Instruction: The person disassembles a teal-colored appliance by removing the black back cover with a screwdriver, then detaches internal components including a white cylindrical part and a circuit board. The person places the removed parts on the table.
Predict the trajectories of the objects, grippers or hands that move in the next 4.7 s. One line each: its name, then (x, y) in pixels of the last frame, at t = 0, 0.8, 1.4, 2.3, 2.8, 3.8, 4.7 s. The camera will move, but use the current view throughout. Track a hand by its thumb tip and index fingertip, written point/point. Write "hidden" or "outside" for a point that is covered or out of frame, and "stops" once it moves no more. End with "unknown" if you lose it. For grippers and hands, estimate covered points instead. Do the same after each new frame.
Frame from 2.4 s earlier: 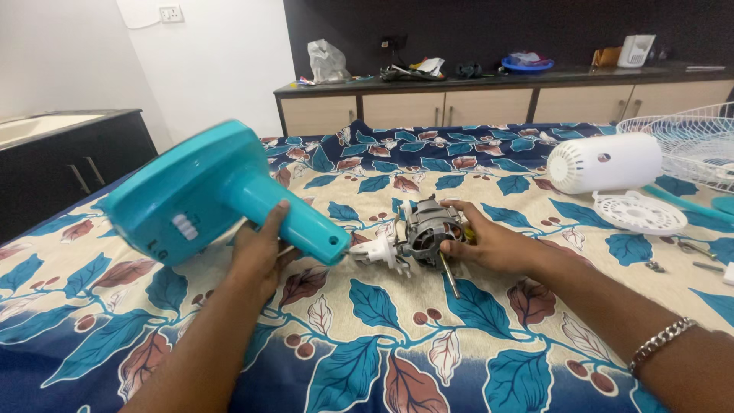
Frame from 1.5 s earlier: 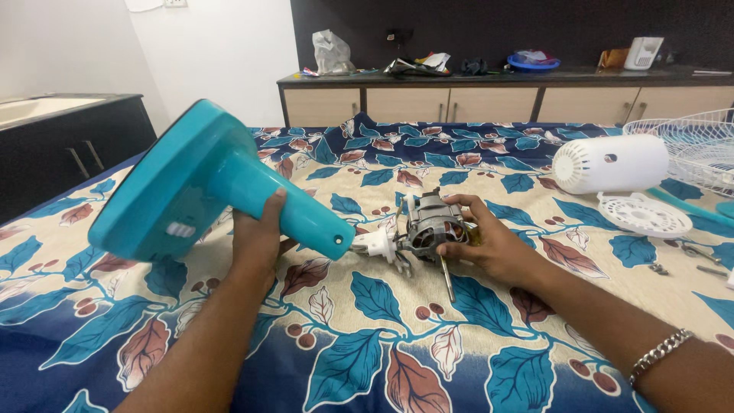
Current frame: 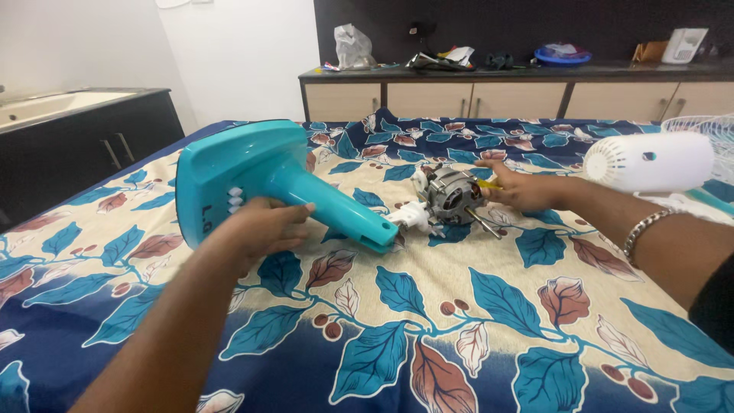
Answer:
teal fan base with black bottom cover: (255, 186) (247, 221) (322, 299) (494, 316) (488, 320) (473, 197) (468, 197)
grey metal fan motor: (450, 195) (450, 195) (450, 195) (450, 195) (455, 192) (331, 173) (348, 180)
yellow screwdriver: (486, 184) (500, 189) (434, 293) (712, 248) (715, 268) (605, 151) (585, 169)
left hand: (313, 208)/(301, 221) (256, 201)/(200, 129) (284, 161)/(259, 141) (439, 204)/(474, 157) (428, 217)/(465, 173) (355, 147)/(325, 155) (390, 98)/(351, 130)
right hand: (478, 192)/(475, 164) (465, 164)/(467, 185) (337, 364)/(409, 254) (602, 299)/(668, 257) (600, 312)/(656, 263) (539, 165)/(581, 145) (581, 164)/(550, 171)

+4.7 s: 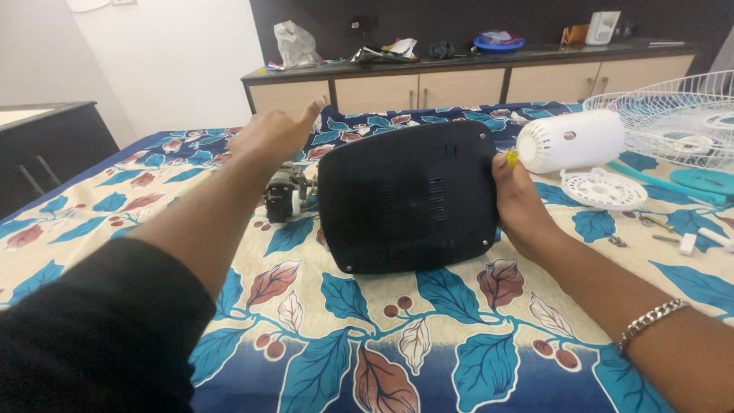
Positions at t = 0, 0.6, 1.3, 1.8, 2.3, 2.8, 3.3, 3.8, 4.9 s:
teal fan base with black bottom cover: (408, 197) (416, 199) (411, 164) (396, 142) (405, 148) (406, 148) (407, 150) (410, 157) (401, 150)
yellow screwdriver: (510, 161) (513, 172) (534, 168) (429, 189) (418, 229) (417, 226) (415, 224) (391, 218) (379, 217)
small silver screw: (349, 268) (349, 268) (349, 268) (349, 268) (349, 268) (349, 268) (362, 216) (363, 219) (351, 218)
left hand: (321, 106)/(289, 141) (360, 222)/(359, 229) (354, 165)/(358, 183) (340, 174)/(364, 180) (349, 179)/(372, 184) (348, 180)/(372, 187) (348, 181)/(371, 187) (351, 185)/(374, 194) (338, 182)/(363, 195)
right hand: (504, 157)/(482, 165) (465, 190)/(492, 171) (525, 152)/(513, 165) (422, 186)/(423, 185) (398, 233)/(406, 224) (399, 234)/(405, 220) (397, 232)/(402, 217) (382, 233)/(389, 202) (378, 233)/(360, 195)

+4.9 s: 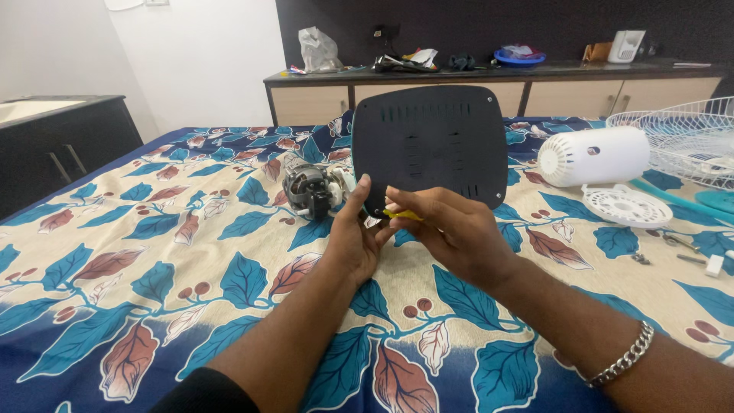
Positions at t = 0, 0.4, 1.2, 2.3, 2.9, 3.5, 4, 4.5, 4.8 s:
teal fan base with black bottom cover: (429, 149) (430, 152) (437, 155) (428, 160) (429, 176) stops
yellow screwdriver: (404, 213) (408, 217) (398, 220) (402, 219) (378, 232) (377, 233) (379, 233) (393, 237) (391, 238)
small silver screw: (377, 212) (378, 213) hidden (374, 218) (364, 230) hidden hidden hidden hidden
left hand: (362, 179)/(384, 193) (365, 181)/(387, 190) (371, 180)/(393, 192) (361, 185)/(378, 193) (370, 242)/(339, 179) (374, 236)/(380, 227) (376, 240)/(377, 217) stops
right hand: (401, 229)/(388, 190) (405, 233)/(398, 183) (402, 254)/(397, 219) (415, 232)/(399, 200) (398, 260)/(384, 239) (390, 265)/(375, 246) (393, 266)/(378, 246) (397, 256)/(384, 233) (391, 278)/(379, 255)

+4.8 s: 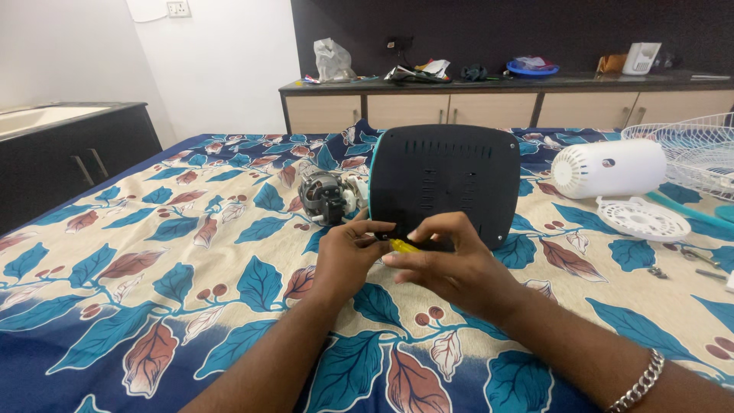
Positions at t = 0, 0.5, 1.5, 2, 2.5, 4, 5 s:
yellow screwdriver: (403, 247) (401, 248) (425, 243) (425, 254) (425, 256) (523, 223) (625, 198)
small silver screw: hidden hidden (381, 251) (382, 250) (377, 247) (488, 218) hidden
left hand: (388, 246)/(390, 226) (389, 249)/(390, 231) (382, 253)/(380, 241) (383, 248)/(370, 246) (379, 248)/(364, 259) (467, 225)/(475, 218) (491, 148)/(457, 138)
right hand: (402, 285)/(391, 262) (407, 280)/(402, 268) (414, 247)/(407, 232) (410, 260)/(411, 250) (410, 261)/(413, 253) (496, 214)/(485, 224) (607, 200)/(596, 199)

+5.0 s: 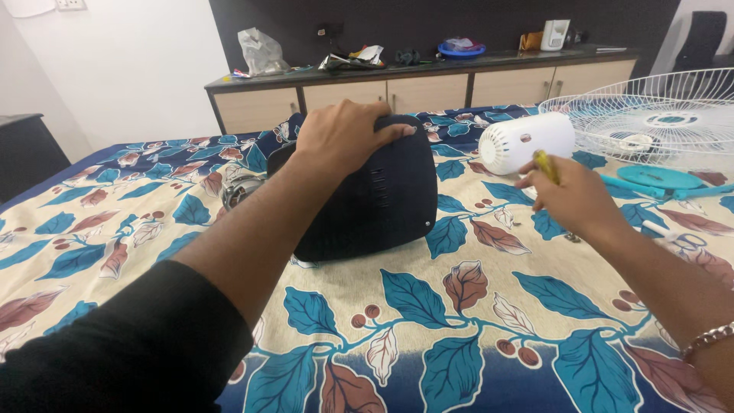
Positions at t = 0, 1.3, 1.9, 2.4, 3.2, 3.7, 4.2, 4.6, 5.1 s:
yellow screwdriver: (547, 170) (460, 165) (460, 158) (441, 142) (438, 141) (434, 140) (427, 137) (420, 144) (421, 145)
left hand: (414, 134)/(383, 125) (420, 148)/(419, 130) (418, 146)/(421, 130) (412, 140)/(415, 136) (420, 142)/(419, 135) (423, 144)/(422, 134) (420, 145)/(412, 136) (412, 138)/(414, 127) (410, 139)/(411, 128)
right hand: (531, 174)/(523, 173) (434, 168)/(446, 156) (434, 161)/(441, 147) (426, 156)/(434, 133) (433, 168)/(432, 131) (444, 157)/(434, 132) (439, 151)/(433, 134) (417, 168)/(414, 147) (418, 161)/(411, 138)

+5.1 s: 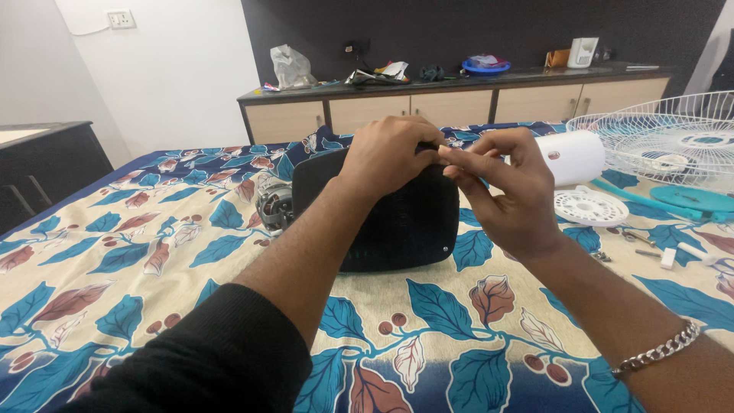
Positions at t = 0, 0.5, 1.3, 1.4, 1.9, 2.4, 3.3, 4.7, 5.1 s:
yellow screwdriver: (452, 159) (463, 164) (450, 160) (457, 164) (450, 154) (512, 141) (480, 169) (515, 220) (566, 193)
small silver screw: hidden hidden hidden hidden hidden (445, 155) (443, 163) (488, 156) hidden
left hand: (438, 154)/(439, 143) (442, 158)/(443, 145) (439, 159)/(438, 142) (441, 159)/(439, 142) (439, 155)/(435, 143) (441, 164)/(450, 147) (441, 167)/(444, 145) (481, 172)/(473, 158) (489, 173)/(486, 153)
right hand: (448, 174)/(443, 153) (445, 182)/(451, 147) (457, 178)/(450, 151) (464, 179)/(451, 159) (465, 177)/(452, 167) (505, 113)/(498, 114) (445, 174)/(443, 182) (492, 152)/(478, 174) (533, 213)/(530, 206)

